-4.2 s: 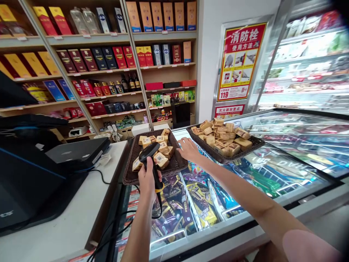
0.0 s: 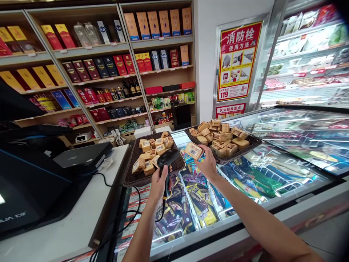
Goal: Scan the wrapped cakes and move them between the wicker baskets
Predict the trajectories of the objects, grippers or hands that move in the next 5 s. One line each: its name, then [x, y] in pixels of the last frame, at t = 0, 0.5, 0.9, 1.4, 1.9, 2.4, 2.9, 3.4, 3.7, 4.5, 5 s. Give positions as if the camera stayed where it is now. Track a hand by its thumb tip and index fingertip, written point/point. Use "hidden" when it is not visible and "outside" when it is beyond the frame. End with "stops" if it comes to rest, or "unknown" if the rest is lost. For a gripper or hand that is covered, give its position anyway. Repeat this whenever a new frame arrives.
black handheld barcode scanner: [166, 160] [169, 160] [146, 158] [157, 158] [161, 158] [168, 160] [169, 160] [153, 158] [156, 156] [160, 158] [173, 163]
wrapped golden cake: [194, 151] [190, 153] [166, 144] [166, 141] hidden hidden hidden hidden hidden hidden hidden
wrapped golden cake: hidden hidden hidden hidden [220, 143] [189, 151] [188, 154] [172, 162] stops
wrapped golden cake: hidden hidden hidden hidden hidden hidden hidden hidden [218, 144] [198, 145] [198, 152]
left hand: [168, 165]/[171, 170] [169, 166]/[171, 172] [147, 161]/[154, 168] [159, 162]/[162, 169] [162, 163]/[165, 170] [169, 165]/[171, 169] [168, 165]/[170, 172] [153, 161]/[159, 169] [157, 161]/[161, 167] [161, 163]/[165, 169] [171, 168]/[174, 174]
right hand: [196, 157]/[198, 147] [192, 158]/[195, 149] [168, 148]/[171, 143] [211, 145]/[216, 142] [218, 145]/[220, 138] [193, 150]/[194, 149] [191, 153]/[194, 152] [180, 155]/[182, 157] [218, 141]/[224, 138] [204, 143]/[202, 140] [205, 159]/[198, 145]

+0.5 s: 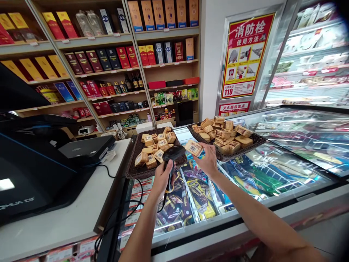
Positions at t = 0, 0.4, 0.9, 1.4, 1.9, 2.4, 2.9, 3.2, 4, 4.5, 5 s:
black handheld barcode scanner: [172, 155] [149, 152] [160, 152] [164, 153] [171, 155] [172, 155] [156, 152] [159, 150] [163, 152] [176, 158] [166, 153]
wrapped golden cake: [194, 148] [169, 139] [170, 136] hidden hidden hidden hidden hidden hidden hidden hidden
wrapped golden cake: hidden hidden hidden [223, 140] [192, 146] [191, 149] [175, 157] stops
wrapped golden cake: hidden hidden hidden hidden hidden hidden hidden [221, 141] [202, 141] [201, 148] [193, 152]
left hand: [172, 160]/[174, 167] [150, 155]/[156, 162] [162, 156]/[165, 163] [165, 157]/[168, 164] [172, 159]/[174, 164] [171, 159]/[173, 166] [156, 155]/[161, 163] [160, 155]/[163, 161] [164, 157]/[167, 164] [175, 163]/[177, 168] [165, 159]/[169, 165]
right hand: [195, 154]/[198, 145] [170, 144]/[173, 139] [213, 142]/[219, 139] [221, 142]/[223, 135] [195, 146]/[197, 145] [194, 149]/[197, 148] [182, 151]/[184, 153] [221, 138]/[227, 136] [208, 139]/[205, 136] [207, 155]/[201, 141] [195, 159]/[195, 143]

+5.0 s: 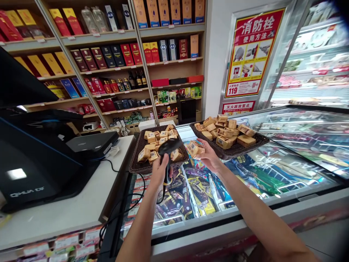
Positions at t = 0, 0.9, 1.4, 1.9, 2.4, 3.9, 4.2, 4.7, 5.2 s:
black handheld barcode scanner: [168, 149] [152, 147] [154, 147] [156, 149] [163, 149] [153, 146] [160, 146] [164, 148] [169, 150]
wrapped golden cake: [195, 149] [175, 152] [175, 153] [175, 153] [175, 153] [175, 153] [175, 153] [175, 153] hidden
wrapped golden cake: hidden [225, 141] [221, 141] [218, 142] [195, 135] [144, 163] stops
wrapped golden cake: hidden hidden hidden hidden hidden hidden [222, 132] [207, 131] [193, 144]
left hand: [168, 155]/[171, 161] [153, 150]/[159, 156] [155, 150]/[160, 157] [158, 152]/[161, 159] [164, 153]/[166, 161] [157, 150]/[159, 157] [161, 151]/[163, 158] [165, 153]/[166, 160] [171, 155]/[172, 163]
right hand: [197, 156]/[197, 141] [170, 158]/[173, 148] [219, 136]/[226, 133] [216, 143]/[221, 140] [199, 138]/[199, 135] [188, 140]/[187, 136] [219, 134]/[229, 128] [208, 138]/[212, 127] [195, 150]/[198, 138]

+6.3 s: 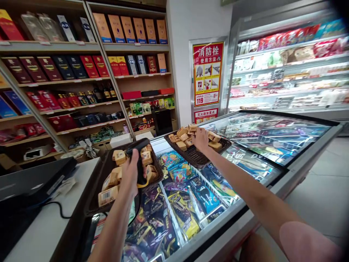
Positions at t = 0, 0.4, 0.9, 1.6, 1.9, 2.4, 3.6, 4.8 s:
black handheld barcode scanner: [137, 151] [178, 144] [152, 158] [63, 192] [100, 174] [146, 160] [78, 193] hidden
wrapped golden cake: hidden [199, 131] [168, 147] [120, 161] hidden hidden hidden hidden
wrapped golden cake: [214, 137] [214, 137] [214, 137] [214, 137] [214, 137] [212, 131] [141, 155] hidden
left hand: [138, 149]/[143, 159] [179, 143]/[180, 153] [154, 158]/[157, 168] [64, 189]/[77, 199] [99, 175]/[110, 182] [148, 162]/[150, 172] [79, 196]/[88, 207] unknown
right hand: [193, 136]/[195, 129] [198, 136]/[198, 129] [170, 156]/[170, 143] [120, 169]/[122, 156] [164, 145]/[164, 136] [208, 132]/[212, 134] [142, 154]/[146, 154] [180, 138]/[183, 129]

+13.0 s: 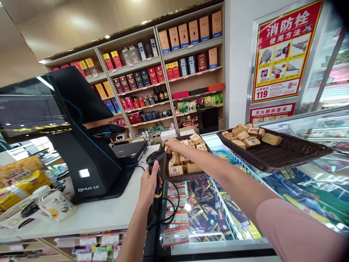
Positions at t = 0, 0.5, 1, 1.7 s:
black handheld barcode scanner: [155, 159] [173, 150] [201, 140] [192, 149]
wrapped golden cake: hidden hidden [241, 129] [224, 133]
left hand: [159, 161]/[160, 170] [177, 151]/[177, 160] [205, 142]/[203, 153] [197, 151]/[195, 161]

